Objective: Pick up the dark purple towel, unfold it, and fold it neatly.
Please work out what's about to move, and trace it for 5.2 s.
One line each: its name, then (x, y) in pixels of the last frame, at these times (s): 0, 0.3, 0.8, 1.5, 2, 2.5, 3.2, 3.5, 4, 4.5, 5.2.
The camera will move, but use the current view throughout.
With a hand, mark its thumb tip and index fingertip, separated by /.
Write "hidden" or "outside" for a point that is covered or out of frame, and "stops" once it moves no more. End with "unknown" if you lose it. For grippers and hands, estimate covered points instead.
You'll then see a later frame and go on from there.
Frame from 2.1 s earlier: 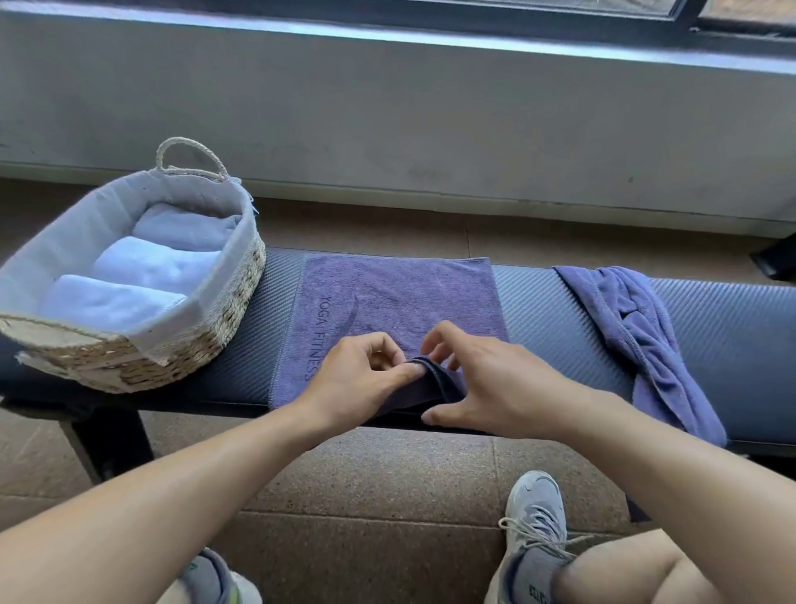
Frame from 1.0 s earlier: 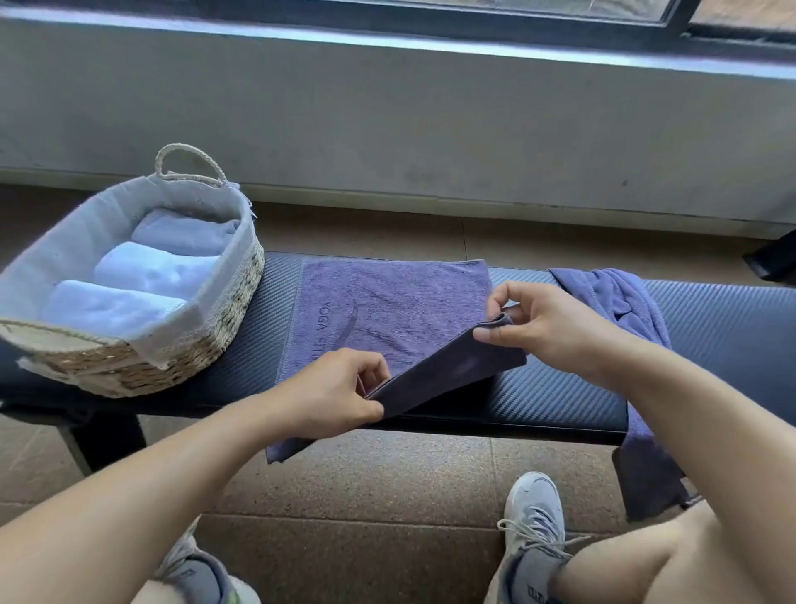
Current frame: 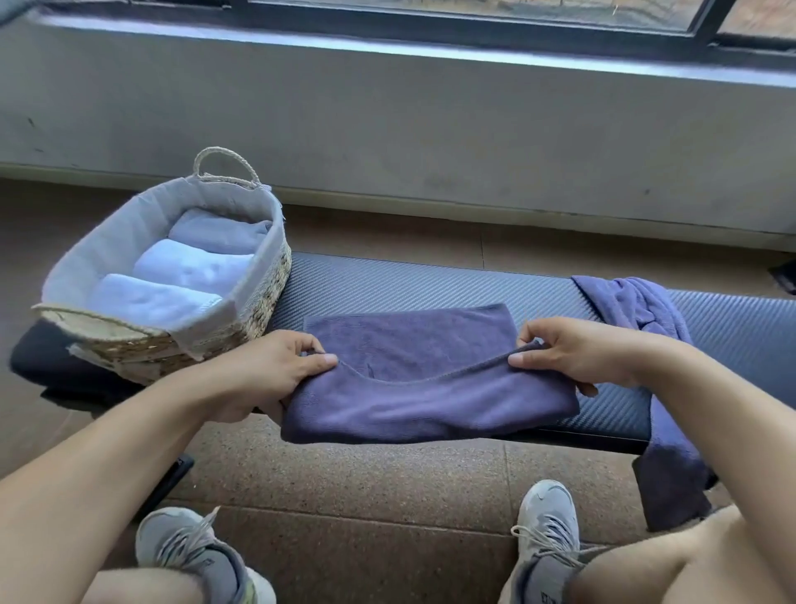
dark purple towel with lettering: (425, 380) (421, 371) (422, 363) (422, 367) (436, 378) (432, 297) (416, 347) stops
left hand: (338, 358)/(332, 375) (322, 310)/(317, 324) (324, 313)/(316, 323) (326, 332)/(311, 329) (343, 345)/(319, 334) (331, 255)/(317, 251) (317, 405)/(307, 384) (364, 329)/(361, 314) (395, 347)/(366, 295) (416, 331)/(410, 293) (370, 338)/(353, 293)
right hand: (507, 358)/(522, 362) (508, 316)/(522, 315) (495, 308)/(504, 304) (482, 322)/(502, 320) (532, 336)/(515, 329) (524, 243)/(536, 248) (522, 405)/(529, 384) (472, 315)/(476, 316) (455, 335)/(474, 293) (425, 335)/(425, 297) (490, 298)/(509, 290)

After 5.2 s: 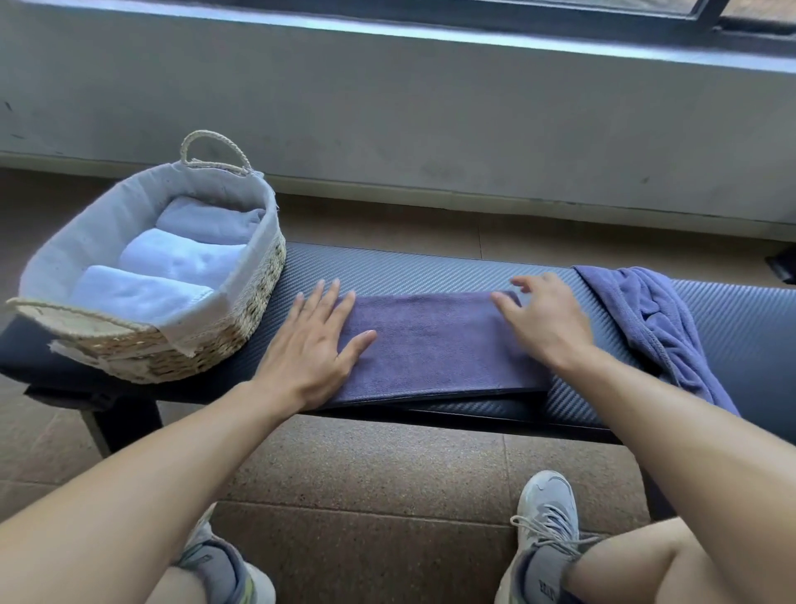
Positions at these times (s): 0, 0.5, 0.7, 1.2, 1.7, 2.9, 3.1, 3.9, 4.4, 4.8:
dark purple towel with lettering: (427, 346) (428, 342) (436, 340) (470, 341) (405, 353) (463, 342) (428, 345) (397, 349) stops
left hand: (370, 332)/(351, 285) (413, 339)/(404, 292) (430, 333)/(427, 289) (449, 321)/(449, 289) (341, 310)/(348, 305) (475, 358)/(452, 301) (389, 282)/(389, 279) (346, 295)/(346, 305) (352, 317)/(339, 296) (390, 330)/(384, 295)
right hand: (492, 290)/(511, 281) (478, 315)/(496, 322) (489, 302)/(491, 302) (509, 276)/(516, 275) (392, 317)/(392, 313) (487, 268)/(481, 258) (438, 279)/(437, 267) (345, 339)/(351, 317) (395, 314)/(396, 282) (388, 332)/(389, 289)

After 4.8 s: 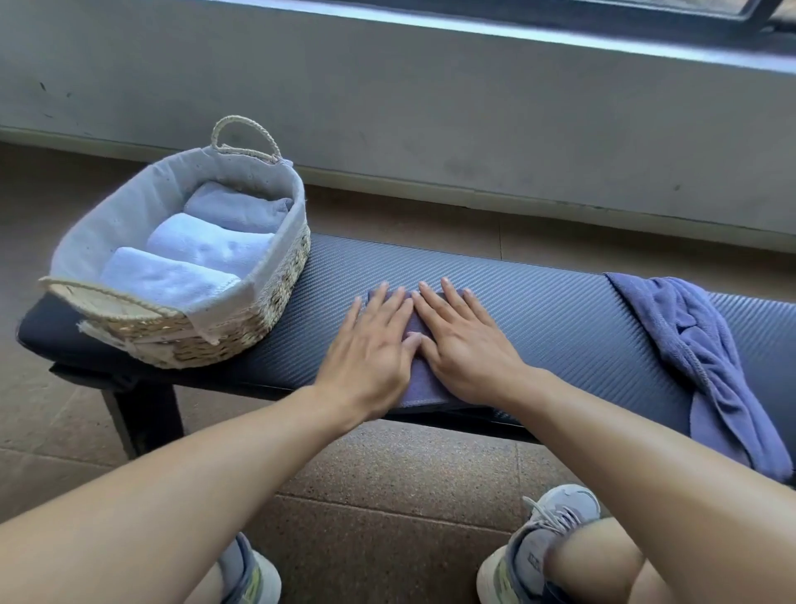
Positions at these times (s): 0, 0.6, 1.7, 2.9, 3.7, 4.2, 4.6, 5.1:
dark purple towel with lettering: (419, 350) (419, 350) (436, 371) (423, 320) (428, 306) (430, 327) (433, 333) (437, 350)
left hand: (415, 328)/(409, 292) (413, 347)/(397, 298) (383, 334)/(364, 333) (397, 301)/(401, 293) (374, 304)/(398, 283) (361, 317)/(384, 311) (413, 328)/(388, 329) (418, 370)/(413, 322)
right hand: (413, 330)/(415, 286) (413, 334)/(413, 291) (437, 330)/(476, 336) (439, 306)/(429, 291) (473, 304)/(464, 276) (503, 311)/(483, 311) (454, 326)/(476, 320) (453, 344)/(475, 341)

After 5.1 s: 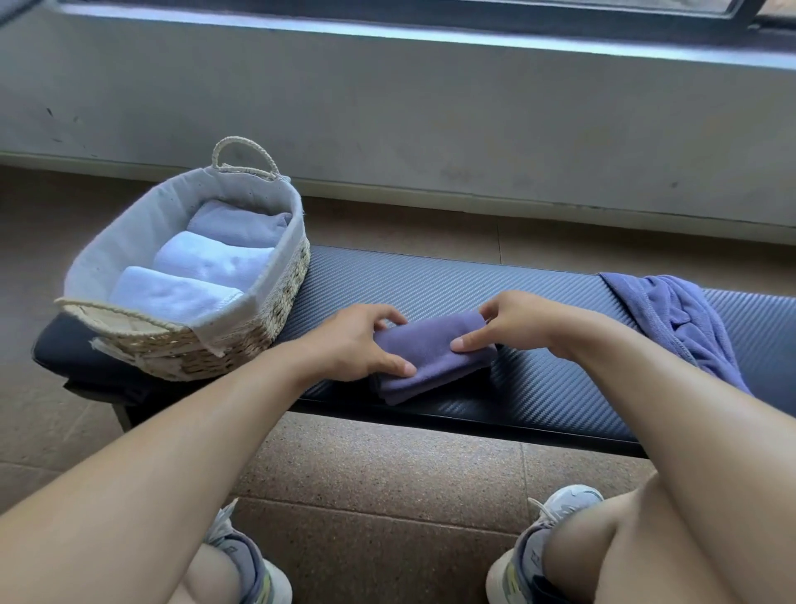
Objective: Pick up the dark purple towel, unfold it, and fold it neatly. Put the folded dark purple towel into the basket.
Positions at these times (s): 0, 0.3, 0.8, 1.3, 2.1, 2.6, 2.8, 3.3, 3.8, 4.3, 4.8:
dark purple towel with lettering: (434, 355) (437, 347) (435, 337) (432, 348) (418, 340) (379, 341) (355, 344) (305, 276) (196, 221) (203, 271) (207, 281)
left hand: (416, 374)/(411, 328) (450, 371)/(424, 349) (427, 292)/(408, 301) (430, 298)/(404, 316) (388, 264)/(380, 317) (349, 259)/(341, 262) (300, 234)/(294, 219) (103, 237)/(110, 206) (94, 237)/(83, 205) (139, 256)/(145, 220) (171, 267)/(158, 232)
right hand: (450, 348)/(472, 344) (442, 321)/(437, 286) (419, 319)/(434, 250) (424, 327)/(427, 313) (420, 304)/(404, 280) (383, 305)/(361, 289) (365, 309)/(340, 296) (304, 217)/(282, 208) (197, 175)/(187, 181) (171, 221)/(201, 251) (185, 254)/(186, 254)

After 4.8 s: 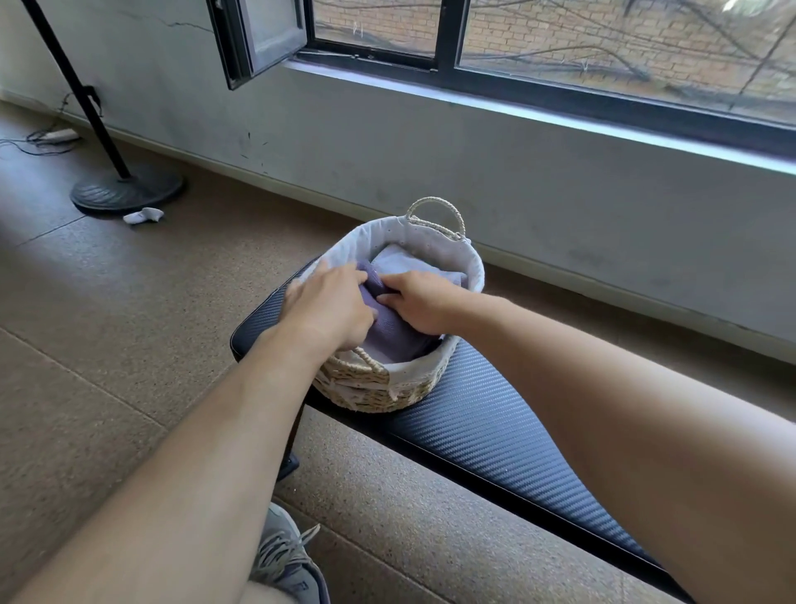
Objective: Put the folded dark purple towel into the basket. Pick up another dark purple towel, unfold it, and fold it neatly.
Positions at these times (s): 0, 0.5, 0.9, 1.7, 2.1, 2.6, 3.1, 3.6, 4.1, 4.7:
dark purple towel with lettering: (392, 321) (385, 323) (383, 324) (384, 305) stops
dark purple towel: outside outside outside outside outside outside (747, 498) outside outside outside
left hand: (374, 304)/(365, 269) (350, 307)/(354, 289) (351, 327)/(359, 280) (581, 416)/(583, 361) (633, 468)/(632, 411) (558, 405)/(585, 371) (536, 402)/(528, 390) (585, 403)/(544, 405) (556, 382)/(529, 382) (634, 431)/(602, 393)
right hand: (382, 293)/(375, 292) (380, 307)/(383, 275) (378, 313)/(384, 279) (723, 432)/(740, 395) outside (622, 444)/(608, 432) (602, 433)/(604, 417) (645, 393)/(647, 395) (697, 381)/(691, 381) (622, 401)/(618, 399)

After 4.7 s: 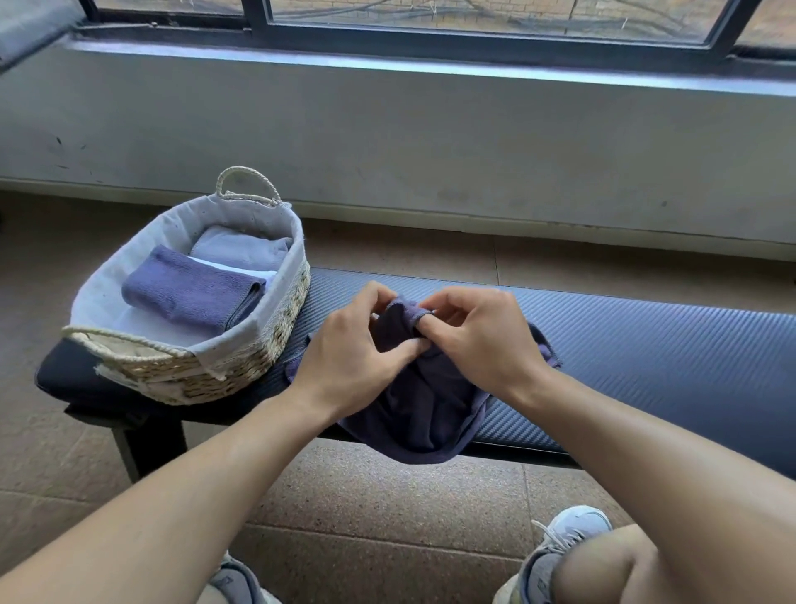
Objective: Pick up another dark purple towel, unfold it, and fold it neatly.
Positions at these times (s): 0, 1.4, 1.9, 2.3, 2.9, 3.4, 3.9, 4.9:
dark purple towel: (420, 386) (457, 360) (441, 359) (448, 356) (459, 371) (460, 378) (436, 385) (418, 391)
left hand: (424, 339)/(399, 314) (338, 316)/(336, 327) (350, 267)/(354, 313) (327, 288)/(340, 304) (384, 355)/(382, 341) (411, 330)/(410, 333) (406, 320)/(407, 325) (390, 327)/(382, 324)
right hand: (418, 316)/(416, 315) (579, 216)/(577, 261) (498, 269)/(497, 293) (526, 293)/(542, 316) (513, 367)/(543, 367) (480, 304)/(497, 325) (439, 356)/(407, 309) (397, 328)/(402, 323)

